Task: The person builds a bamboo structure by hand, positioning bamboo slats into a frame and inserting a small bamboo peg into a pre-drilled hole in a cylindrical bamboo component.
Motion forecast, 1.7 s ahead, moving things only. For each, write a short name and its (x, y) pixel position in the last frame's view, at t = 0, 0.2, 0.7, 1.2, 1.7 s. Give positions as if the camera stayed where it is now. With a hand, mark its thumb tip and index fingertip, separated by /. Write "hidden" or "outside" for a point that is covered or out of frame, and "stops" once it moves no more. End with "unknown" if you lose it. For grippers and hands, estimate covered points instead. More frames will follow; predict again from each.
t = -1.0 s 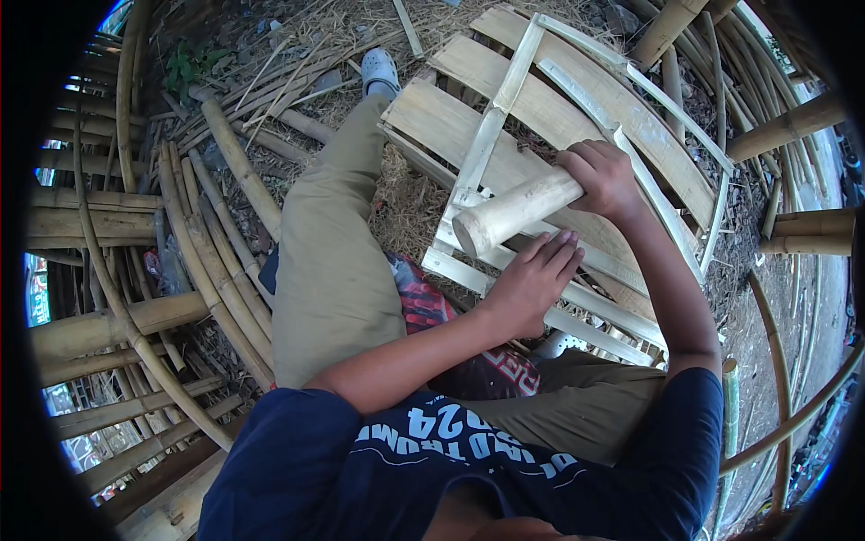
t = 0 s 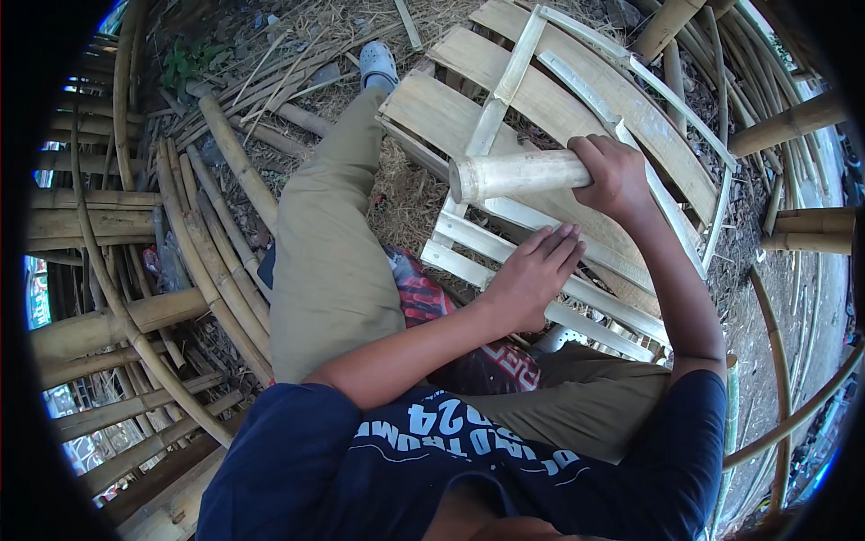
thick pale bamboo tube mallet: (524, 173) (531, 211) (518, 173) (521, 160) (586, 92)
right hand: (580, 169)/(575, 150) (580, 180)/(570, 162) (576, 170)/(568, 148) (579, 166)/(574, 145) (578, 159)/(589, 125)

